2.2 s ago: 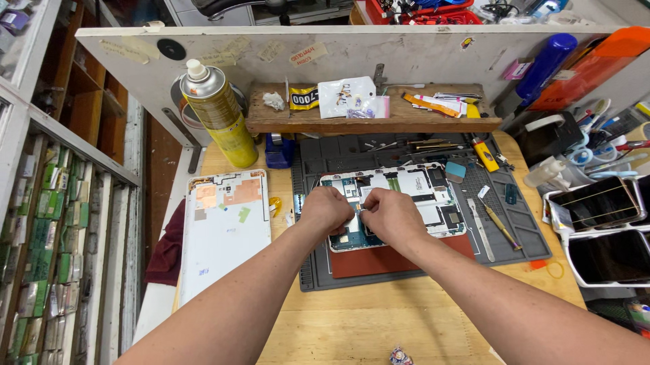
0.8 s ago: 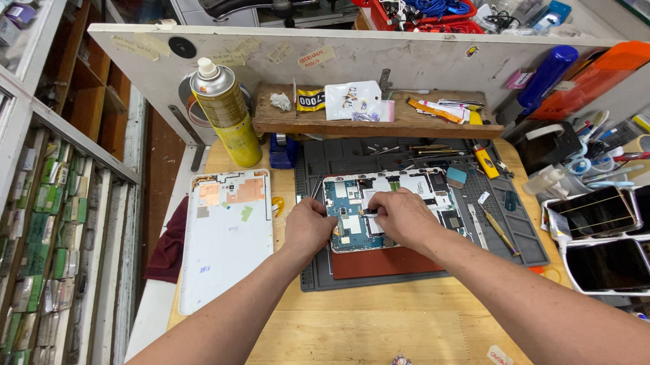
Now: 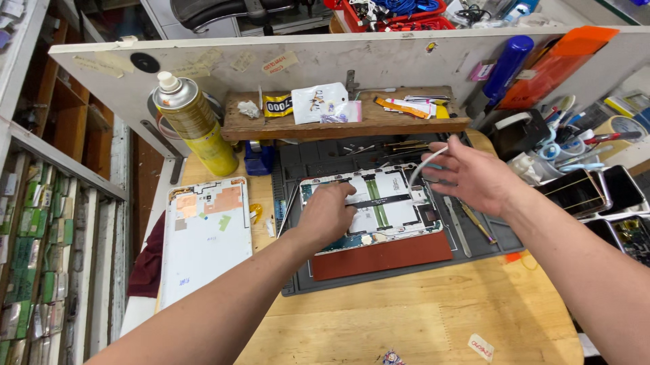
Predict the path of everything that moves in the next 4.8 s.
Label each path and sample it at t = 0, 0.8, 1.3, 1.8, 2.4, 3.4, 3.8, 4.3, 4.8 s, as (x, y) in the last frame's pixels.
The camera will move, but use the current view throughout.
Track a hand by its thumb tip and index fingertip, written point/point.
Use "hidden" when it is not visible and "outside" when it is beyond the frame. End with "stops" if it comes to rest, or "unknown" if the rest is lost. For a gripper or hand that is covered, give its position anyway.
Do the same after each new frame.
gold precision screwdriver: (476, 222) (476, 222) (476, 222) (476, 222) hidden hidden hidden hidden (401, 220)
black ribbon cable: (382, 201) (391, 217) (402, 172) (380, 206) stops
left hand: (351, 207)/(351, 191) (297, 150)/(317, 173) (285, 142)/(319, 164) (291, 209)/(305, 220) (300, 213)/(302, 219) (349, 260)/(352, 235) (345, 248)/(343, 238) (353, 248)/(343, 239) (352, 246)/(344, 235)
right hand: (454, 144)/(434, 150) (401, 206)/(396, 200) (391, 198)/(391, 185) (409, 236)/(407, 229) (428, 216)/(429, 208) (435, 214)/(432, 209) (450, 219)/(456, 210) (472, 201)/(475, 201) (402, 227)/(402, 212)

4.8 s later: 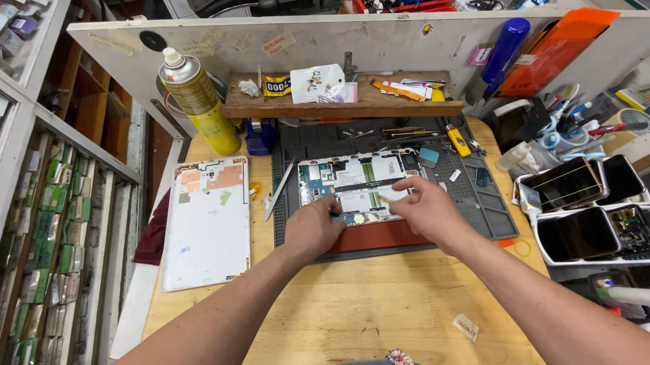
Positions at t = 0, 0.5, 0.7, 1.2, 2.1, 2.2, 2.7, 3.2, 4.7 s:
gold precision screwdriver: (389, 199) (366, 211) hidden hidden hidden hidden (398, 192) (416, 198) (459, 203)
right hand: (392, 208)/(393, 194) (369, 217)/(371, 214) (367, 213)/(369, 210) (327, 199)/(347, 198) (351, 207)/(346, 195) (349, 213)/(354, 202) (393, 193)/(398, 180) (407, 196)/(411, 185) (398, 194)/(395, 183)

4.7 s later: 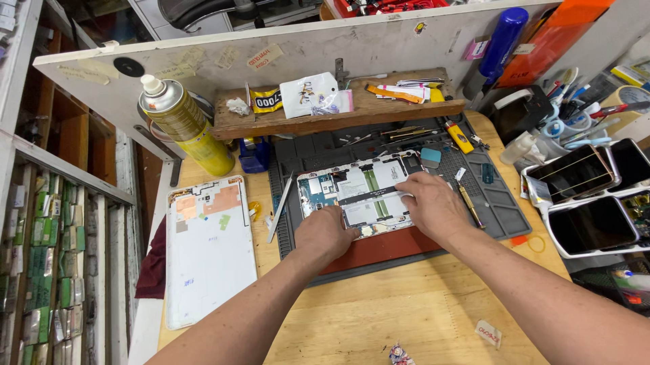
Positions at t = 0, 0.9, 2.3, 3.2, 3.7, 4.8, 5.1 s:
gold precision screwdriver: (469, 204) (469, 204) (468, 197) (471, 195) (475, 216) stops
black ribbon cable: (369, 195) (357, 194) (382, 190) (404, 187) (411, 186) (385, 205) (381, 205)
left hand: (359, 234)/(338, 229) (340, 206)/(325, 182) (364, 219)/(352, 198) (366, 214)/(360, 202) (363, 216)/(364, 202) (386, 224)/(365, 203) (386, 230)/(365, 206)
right hand: (405, 200)/(399, 188) (390, 197)/(389, 192) (460, 202)/(468, 189) (463, 204)/(469, 186) (497, 179)/(497, 178) (445, 201)/(441, 177) (453, 199)/(445, 196)

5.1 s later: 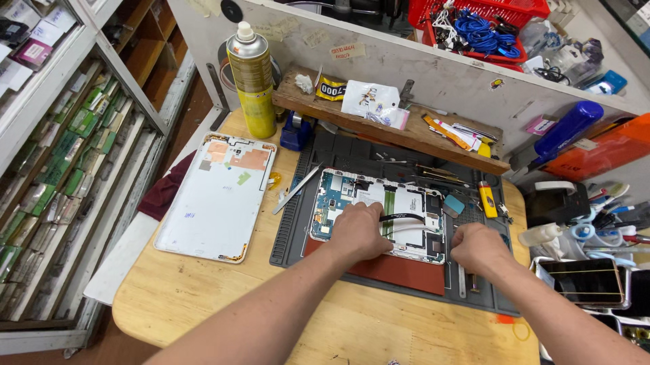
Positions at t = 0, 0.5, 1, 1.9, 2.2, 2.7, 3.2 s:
flat metal pry tool: (461, 274) (449, 255) (454, 232) (455, 217) (464, 223) (472, 215) (476, 230)
left hand: (386, 249)/(377, 219) (392, 211)/(382, 221) (391, 203)/(378, 221) (377, 186)/(374, 209) (376, 181)/(375, 209) (379, 185)/(372, 210) (374, 216)/(372, 209)
right hand: (461, 252)/(455, 246) (459, 244)/(455, 235) (461, 233)/(461, 227) (451, 217)/(453, 215) (456, 218)/(454, 218) (458, 209)/(450, 224) (463, 223)/(456, 224)

